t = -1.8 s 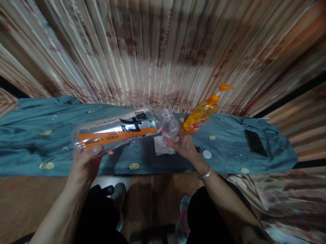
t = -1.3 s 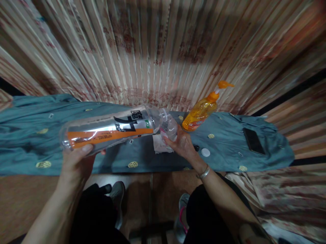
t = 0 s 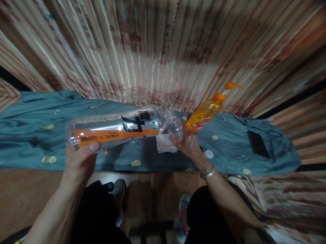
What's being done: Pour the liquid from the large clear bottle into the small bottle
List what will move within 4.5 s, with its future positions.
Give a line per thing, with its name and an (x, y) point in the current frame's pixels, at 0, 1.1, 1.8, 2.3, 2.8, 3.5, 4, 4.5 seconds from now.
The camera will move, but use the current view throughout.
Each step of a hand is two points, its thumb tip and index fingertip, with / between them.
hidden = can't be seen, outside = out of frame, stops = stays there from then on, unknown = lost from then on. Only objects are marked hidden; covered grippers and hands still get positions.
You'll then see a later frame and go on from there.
large clear bottle with orange and silver label: (117, 128) (109, 129) stops
left hand: (103, 141)/(94, 126) (94, 143)/(86, 132) (94, 143)/(85, 132) (94, 143)/(86, 133) (95, 143)/(83, 130) (94, 143)/(81, 129) (95, 143)/(84, 131) (94, 143)/(83, 129)

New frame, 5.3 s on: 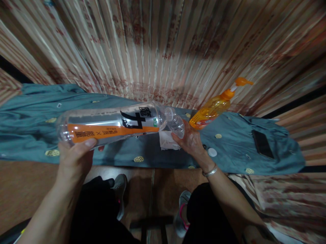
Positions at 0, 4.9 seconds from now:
large clear bottle with orange and silver label: (113, 123) (139, 128)
small clear plastic bottle: (176, 125) (185, 125)
left hand: (99, 137)/(87, 121) (125, 146)/(105, 118)
right hand: (172, 132)/(177, 120) (175, 130)/(184, 119)

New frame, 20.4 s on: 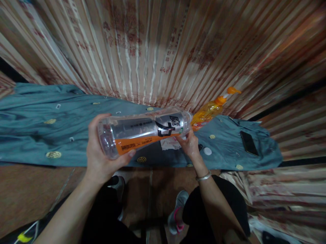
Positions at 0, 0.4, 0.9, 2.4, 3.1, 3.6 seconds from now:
small clear plastic bottle: (185, 130) (185, 130) (185, 130) (187, 125) stops
right hand: (175, 135)/(182, 128) (175, 135)/(182, 128) (175, 134)/(182, 128) (174, 131)/(188, 112) (175, 129)/(181, 116) (174, 128)/(181, 116)

